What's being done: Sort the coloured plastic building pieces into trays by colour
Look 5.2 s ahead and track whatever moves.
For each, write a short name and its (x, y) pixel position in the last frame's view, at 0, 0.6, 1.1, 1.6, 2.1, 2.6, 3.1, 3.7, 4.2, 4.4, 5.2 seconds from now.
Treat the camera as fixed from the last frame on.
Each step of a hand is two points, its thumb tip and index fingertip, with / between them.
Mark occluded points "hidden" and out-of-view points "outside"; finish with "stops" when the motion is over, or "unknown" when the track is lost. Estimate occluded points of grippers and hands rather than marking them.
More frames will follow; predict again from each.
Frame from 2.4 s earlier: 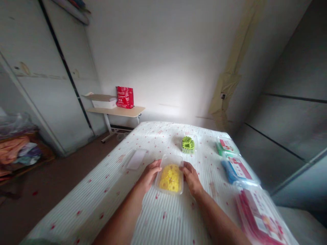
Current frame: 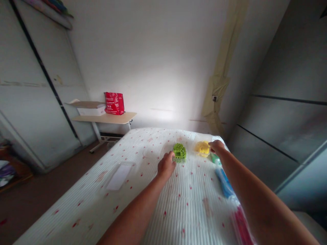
clear tray of yellow pieces: (203, 146) (198, 151) (200, 153) stops
clear tray of lime green pieces: (179, 152) (172, 158) (164, 171) (160, 178) (161, 184) stops
clear plastic lid with label: (118, 177) (118, 177) (118, 177) (118, 177) (118, 177) (117, 174) (153, 171) (164, 178) stops
left hand: (172, 162)/(175, 157) (163, 169)/(165, 166) (152, 185)/(155, 181) (148, 192)/(153, 187) (125, 193)/(119, 176) (117, 182)/(118, 175) (134, 178)/(146, 179) (146, 179)/(146, 185) (154, 169)/(156, 166) (154, 170)/(157, 168) (155, 171)/(156, 170)
right hand: (209, 144)/(209, 147) (205, 146)/(205, 145) (191, 158)/(187, 154) (192, 155)/(187, 152) (177, 151)/(177, 150) (187, 163)/(186, 162) (172, 157)/(169, 151) (175, 160)/(172, 159) (175, 161)/(174, 163) (175, 161)/(175, 165) (174, 162)/(177, 165)

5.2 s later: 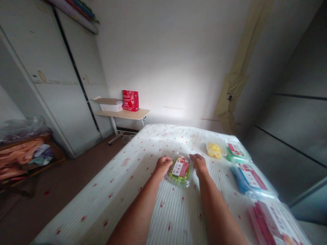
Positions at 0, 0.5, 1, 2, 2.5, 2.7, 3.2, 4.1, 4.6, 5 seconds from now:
right hand: (190, 155)/(192, 159) (190, 156)/(191, 158) (190, 156)/(192, 160) (190, 155)/(191, 160) (182, 151)/(183, 152) (175, 144)/(175, 144) (173, 154)/(179, 154) (192, 169)/(194, 173) (193, 171)/(195, 173) (193, 167)/(193, 168)

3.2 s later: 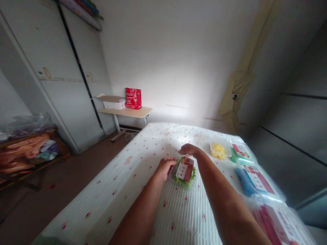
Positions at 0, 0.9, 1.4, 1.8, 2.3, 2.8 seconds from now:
clear tray of lime green pieces: (184, 174) (185, 168) (186, 169) (184, 167) (191, 169) (224, 179)
clear plastic lid with label: (185, 169) (185, 165) (186, 165) (185, 164) (192, 164) (224, 175)
left hand: (177, 163)/(176, 161) (176, 165)/(174, 162) (177, 165)/(175, 162) (176, 164)/(175, 161) (184, 169)/(182, 163) (214, 178)/(214, 174)
right hand: (177, 153)/(182, 154) (196, 169)/(198, 173) (197, 171)/(198, 174) (197, 167)/(197, 168) (257, 182)/(252, 175) outside/(325, 212)

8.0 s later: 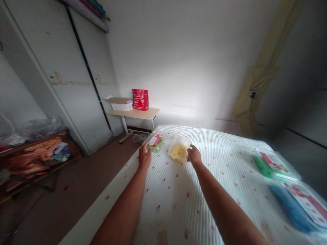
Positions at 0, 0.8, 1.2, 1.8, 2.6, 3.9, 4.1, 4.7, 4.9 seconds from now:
clear tray of yellow pieces: (179, 152) (172, 148) stops
lidded tray of dark green pieces: (272, 164) (272, 164) (272, 164) (227, 151) (169, 186) (140, 167) stops
lidded tray of blue pieces: (302, 207) (302, 207) (302, 207) (302, 207) (302, 207) hidden hidden (210, 187) (178, 183)
left hand: (150, 148)/(148, 142) (147, 148)/(141, 142) (147, 149)/(141, 144) (147, 152)/(141, 147) (136, 162)/(137, 160) (127, 163)/(130, 159) stops
right hand: (189, 150)/(190, 146) (220, 140)/(217, 137) unknown

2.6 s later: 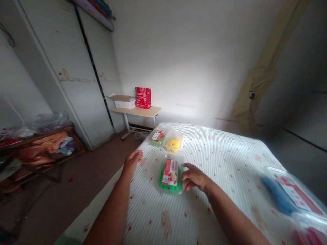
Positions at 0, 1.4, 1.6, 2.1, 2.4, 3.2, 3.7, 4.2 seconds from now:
lidded tray of dark green pieces: (171, 174) (144, 158) stops
lidded tray of blue pieces: (290, 195) hidden hidden (207, 176) (178, 173) (163, 164) stops
clear tray of red pieces: (312, 238) (312, 238) (312, 238) (312, 238) (312, 238) (312, 238) (312, 238) outside
left hand: (141, 153)/(141, 152) (133, 154)/(135, 151) stops

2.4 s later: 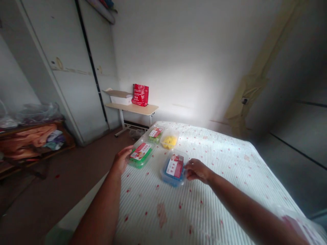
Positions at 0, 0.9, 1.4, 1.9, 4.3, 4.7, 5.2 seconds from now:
lidded tray of blue pieces: (174, 169) (160, 160) stops
clear tray of red pieces: (301, 232) (301, 232) (301, 232) outside (133, 190) (132, 191) (136, 192)
large clear lid with label: (306, 230) (306, 230) (306, 230) (285, 237) (135, 185) (134, 185) (136, 186)
right hand: (184, 167)/(186, 168) (174, 162)/(177, 158) unknown

